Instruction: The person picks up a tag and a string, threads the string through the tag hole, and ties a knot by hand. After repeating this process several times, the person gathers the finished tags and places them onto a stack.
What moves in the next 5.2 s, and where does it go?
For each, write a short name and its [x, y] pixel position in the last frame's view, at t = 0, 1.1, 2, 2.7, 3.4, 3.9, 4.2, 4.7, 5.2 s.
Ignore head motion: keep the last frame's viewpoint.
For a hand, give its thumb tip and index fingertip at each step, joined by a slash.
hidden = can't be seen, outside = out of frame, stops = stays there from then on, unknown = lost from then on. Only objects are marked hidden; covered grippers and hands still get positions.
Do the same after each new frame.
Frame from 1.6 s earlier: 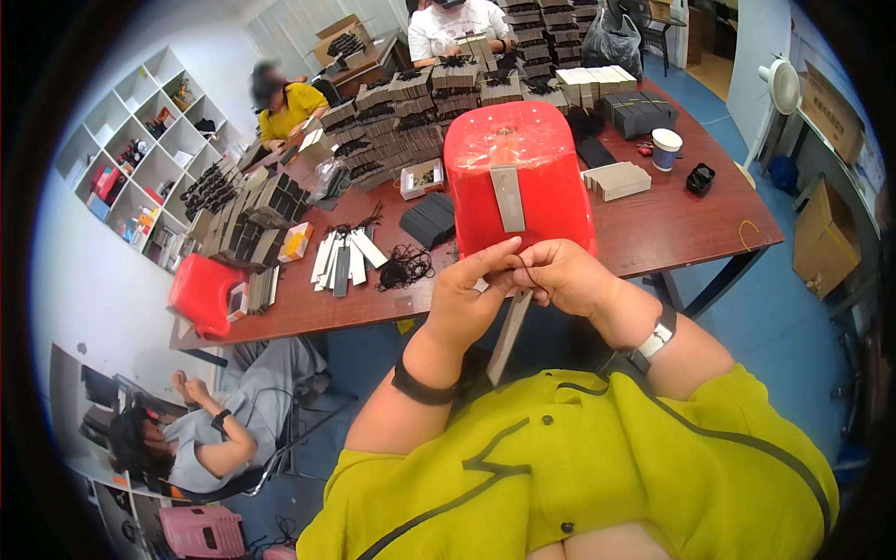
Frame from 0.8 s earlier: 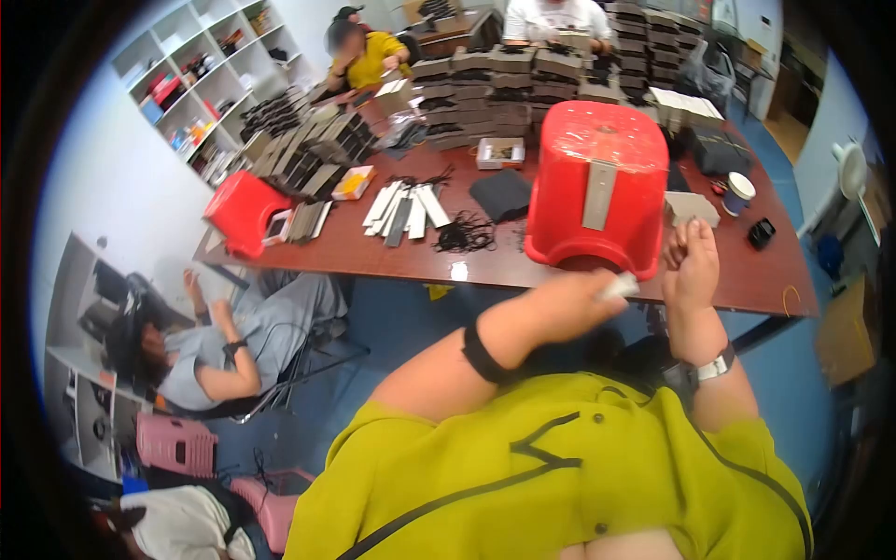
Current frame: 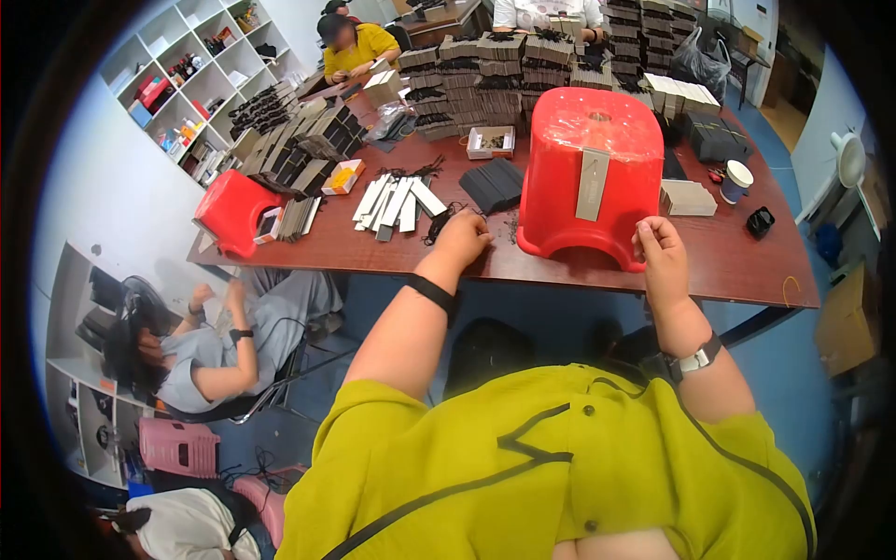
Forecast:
black string: hidden [575, 280] [444, 161] [604, 253] [588, 263] [577, 268] [569, 264] [583, 272] [581, 277]
left hand: [489, 238]/[482, 233] [562, 282]/[564, 272] [431, 122]/[433, 124] [588, 264]/[587, 265] [587, 288]/[596, 276] [572, 273]/[581, 273] [557, 267]/[555, 271] [574, 291]/[568, 297] [574, 287]/[572, 287]
right hand: [643, 225]/[638, 226] [584, 289]/[583, 283] [615, 247]/[613, 248] [627, 246]/[614, 243] [592, 282]/[583, 289] [579, 311]/[578, 311] [592, 275]/[587, 271] [595, 274]/[593, 270] [591, 284]/[590, 278]

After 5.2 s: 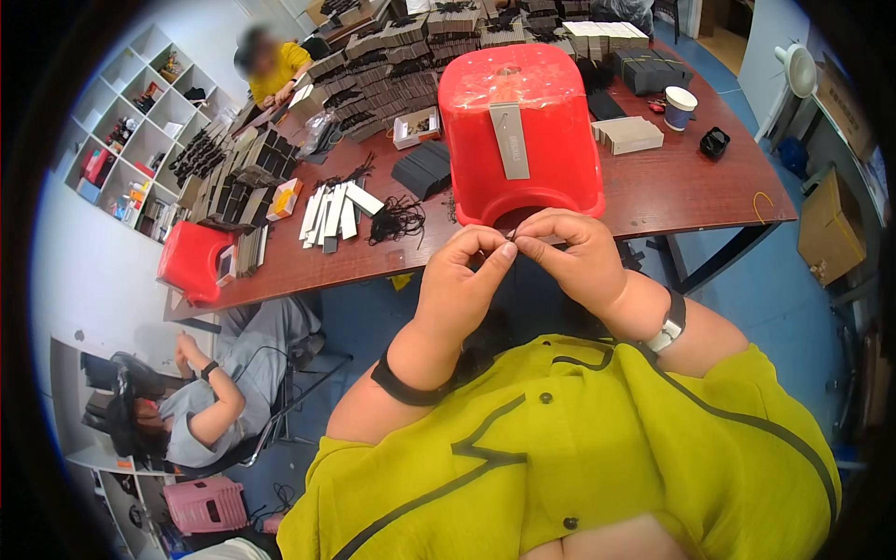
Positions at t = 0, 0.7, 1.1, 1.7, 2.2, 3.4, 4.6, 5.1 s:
black string: [512, 239] [509, 240] [553, 185] [522, 227] [518, 262] [503, 244] [506, 247] [513, 241]
left hand: [508, 252]/[507, 253] [504, 251]/[500, 251] [470, 234]/[474, 237] [504, 253]/[503, 227] [513, 274]/[512, 257] [488, 229]/[494, 242] [497, 239]/[493, 249] [510, 263]/[511, 246]
right hand: [525, 245]/[523, 238] [520, 242]/[512, 244] [635, 131]/[627, 133] [543, 231]/[544, 232] [528, 268]/[531, 266] [513, 248]/[506, 238] [512, 243]/[517, 254] [515, 246]/[516, 251]

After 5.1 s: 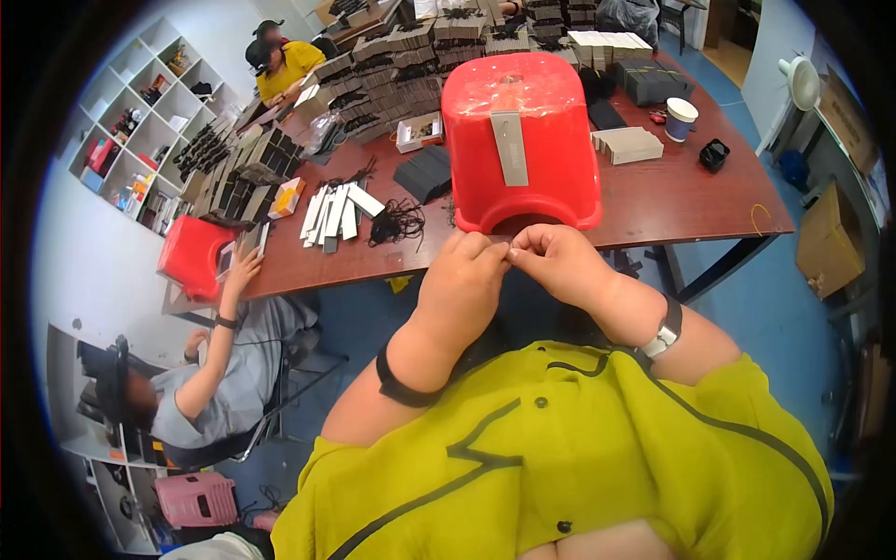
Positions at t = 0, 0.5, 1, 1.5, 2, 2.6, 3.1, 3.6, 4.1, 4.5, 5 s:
black string: [510, 246] [505, 240] [507, 238] [512, 273] [505, 250] [506, 249] [501, 250] stops
left hand: [505, 268]/[507, 250] [490, 237]/[499, 237] [505, 250]/[506, 244] [507, 281]/[507, 272] [505, 260]/[504, 256] [504, 262]/[496, 249] [497, 264]/[494, 253] [481, 252]/[476, 242] [485, 256]/[481, 235] [483, 259]/[480, 248] [470, 251]/[470, 226]
right hand: [511, 251]/[512, 256] [512, 257]/[506, 243] [525, 236]/[517, 241] [523, 275]/[522, 272] [516, 251]/[516, 251] [516, 234]/[507, 245] [510, 250]/[507, 253] [511, 241]/[504, 247] stops

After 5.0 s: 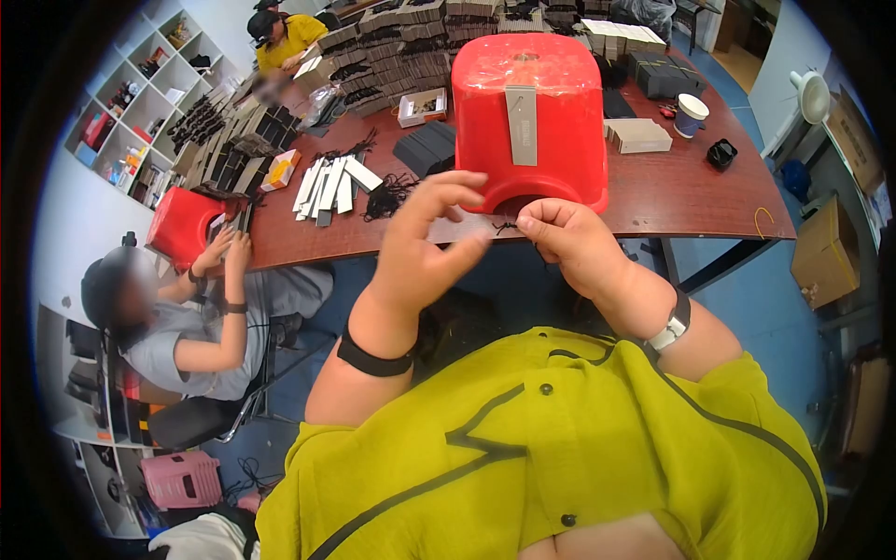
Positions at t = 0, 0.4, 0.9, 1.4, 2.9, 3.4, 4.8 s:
grey paper tag: [522, 127] [522, 127] [522, 127] [516, 126] [489, 184] [491, 191] [538, 266]
black string: [505, 225] [495, 220] [504, 116] [508, 130] [496, 140] [490, 164] [531, 217]
left hand: [478, 228]/[480, 202] [480, 230]/[475, 224] [468, 124]/[468, 134] [494, 155]/[499, 148] [474, 178]/[483, 181] [482, 186]/[490, 187] [512, 230]/[511, 222]
right hand: [522, 217]/[516, 226] [548, 194]/[544, 170] [544, 107]/[559, 92] [517, 154]/[543, 105] [492, 185]/[496, 176] [515, 120]/[506, 124] [534, 219]/[519, 198]

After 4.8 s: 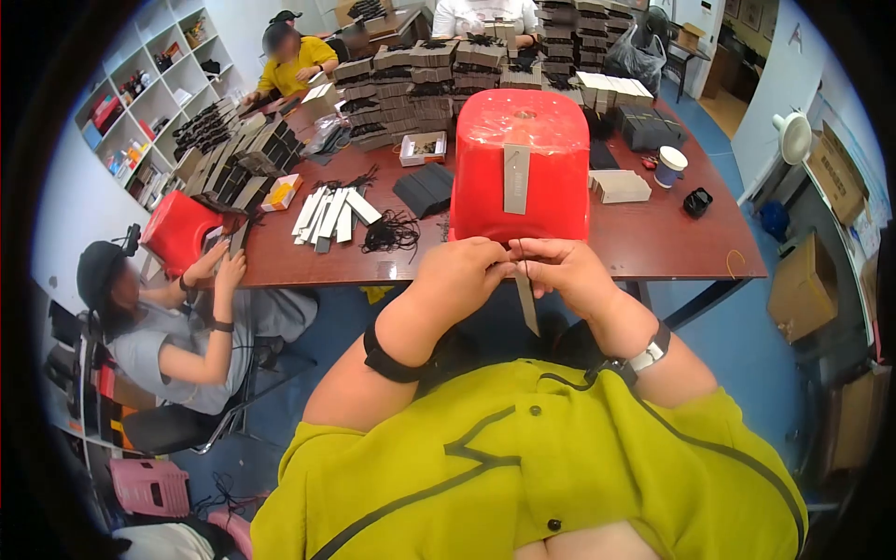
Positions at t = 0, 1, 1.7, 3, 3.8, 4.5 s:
grey paper tag: [526, 301] [534, 289] [475, 261] hidden [333, 227] [333, 227]
black string: [522, 259] [547, 269] hidden hidden hidden hidden
left hand: [505, 269]/[504, 262] [542, 303]/[548, 270] [473, 272]/[473, 253] [356, 137]/[359, 126] [449, 238]/[444, 235] [424, 216]/[419, 218]
right hand: [525, 261]/[512, 242] [552, 243]/[555, 231] [548, 229]/[551, 223] [544, 234]/[541, 231] [535, 244]/[533, 241] [529, 249]/[526, 243]

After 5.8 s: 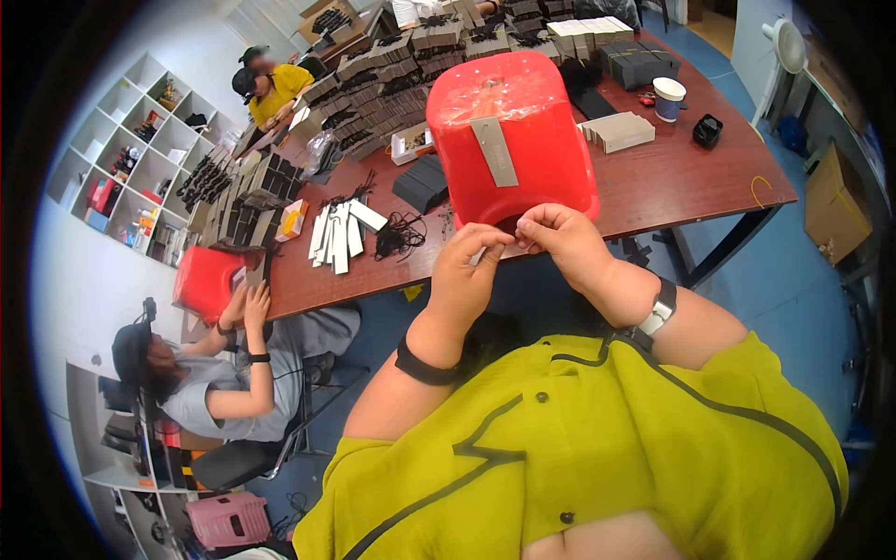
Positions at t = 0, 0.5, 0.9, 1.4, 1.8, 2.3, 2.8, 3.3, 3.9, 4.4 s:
black string: [512, 241] [509, 242] [509, 240] [509, 255] [505, 262] [509, 246] [503, 245] [518, 236] [530, 208] [567, 191]
left hand: [503, 244]/[511, 239] [502, 243]/[497, 224] [502, 244]/[499, 228] [502, 255]/[511, 243] [502, 247]/[506, 239] [501, 248]/[505, 238] [489, 240]/[494, 232] [508, 236]/[531, 226] [466, 227]/[470, 226] [489, 234]/[493, 240]
right hand: [523, 223]/[518, 227] [521, 234]/[515, 234] [521, 237]/[517, 237] [522, 255]/[520, 250] [505, 246]/[489, 226] [514, 232]/[507, 249] [514, 240]/[505, 246] [527, 224]/[518, 224] [599, 140]/[599, 143] [644, 113]/[645, 116]

